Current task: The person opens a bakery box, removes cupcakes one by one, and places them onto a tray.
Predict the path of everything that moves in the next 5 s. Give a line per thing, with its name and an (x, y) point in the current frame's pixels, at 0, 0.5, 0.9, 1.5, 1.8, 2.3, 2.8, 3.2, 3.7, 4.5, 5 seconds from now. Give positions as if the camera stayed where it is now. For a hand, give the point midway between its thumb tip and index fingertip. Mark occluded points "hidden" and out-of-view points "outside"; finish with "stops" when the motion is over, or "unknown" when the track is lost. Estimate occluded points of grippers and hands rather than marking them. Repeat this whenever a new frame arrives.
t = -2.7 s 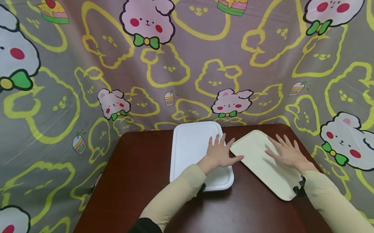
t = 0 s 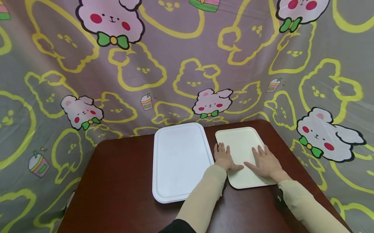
white box lid: (183, 159) (183, 159) (183, 159) (183, 159) (183, 159) (183, 159) (183, 160) (184, 159) (179, 154) (164, 160) (153, 161)
left hand: (236, 157) (236, 154) (228, 141) (171, 142) (157, 145) (153, 152) (156, 155) (155, 154) (150, 152) (134, 156) (129, 162)
right hand: (250, 157) (251, 154) (245, 144) (227, 141) (219, 140) (213, 142) (208, 152) (207, 149) (204, 142) (190, 143) (177, 144)

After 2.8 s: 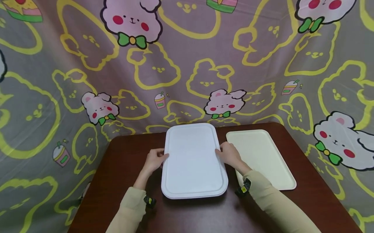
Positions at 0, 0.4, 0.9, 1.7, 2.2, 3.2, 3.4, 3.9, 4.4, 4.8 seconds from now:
white box lid: (193, 159) (194, 158) (190, 153) (175, 158) (164, 158) (135, 164) (132, 164) (128, 167) (133, 171) (134, 173)
left hand: (168, 153) (166, 152) (161, 149) (147, 152) (141, 158) (113, 166) (111, 167) (111, 166) (118, 170) (120, 172)
right hand: (218, 153) (218, 149) (215, 142) (201, 143) (188, 143) (152, 162) (149, 163) (147, 171) (150, 177) (150, 181)

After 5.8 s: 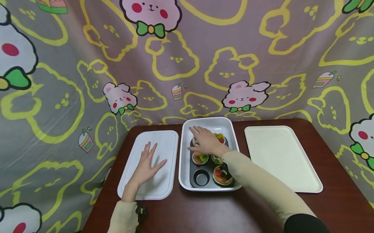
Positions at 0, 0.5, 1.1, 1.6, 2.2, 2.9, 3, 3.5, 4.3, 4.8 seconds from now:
chocolate cupcake with yellow fruit: (220, 138) (218, 139) (215, 139) (216, 138) (216, 136) (222, 129) (223, 128) (234, 128) (258, 131) (273, 130)
left hand: (160, 153) (183, 164) (192, 170) unknown
right hand: (189, 138) (206, 134) (215, 142) (216, 142) (214, 137) (218, 130) (220, 129) (231, 128) (254, 131) (268, 131)

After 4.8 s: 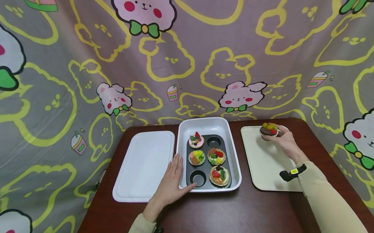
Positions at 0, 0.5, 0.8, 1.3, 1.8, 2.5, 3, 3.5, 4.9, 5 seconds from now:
chocolate cupcake with yellow fruit: (269, 130) (275, 130) (276, 130) (272, 130) (273, 132) (277, 133) stops
right hand: (264, 131) (272, 130) (274, 130) (270, 130) (273, 132) (275, 133) (279, 131) (257, 135) (216, 159) (216, 159)

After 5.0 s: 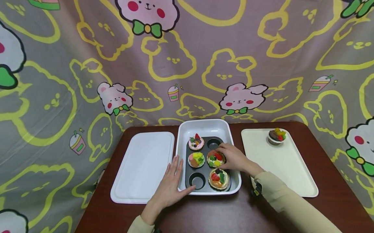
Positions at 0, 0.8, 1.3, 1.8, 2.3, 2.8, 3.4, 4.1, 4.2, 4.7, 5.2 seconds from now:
cream cupcake with red, yellow and green toppings: (216, 159) (216, 158) (217, 155) (220, 151) (222, 150) (226, 147) (242, 141) (251, 137) stops
right hand: (216, 161) (217, 160) (216, 157) (219, 153) (220, 151) (227, 144) (241, 140) (251, 136) stops

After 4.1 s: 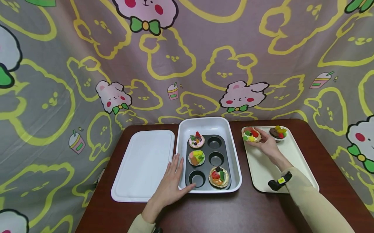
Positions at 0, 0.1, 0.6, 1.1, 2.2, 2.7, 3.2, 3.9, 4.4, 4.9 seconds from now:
cream cupcake with strawberry and dark berry: (219, 177) (219, 177) (219, 177) (219, 177) (219, 177) (219, 177) (218, 177) (218, 177) (220, 175) (220, 165)
right hand: (251, 134) (252, 134) (252, 136) (251, 136) (232, 155) (215, 174) (214, 178) (216, 180) (216, 177) (217, 166)

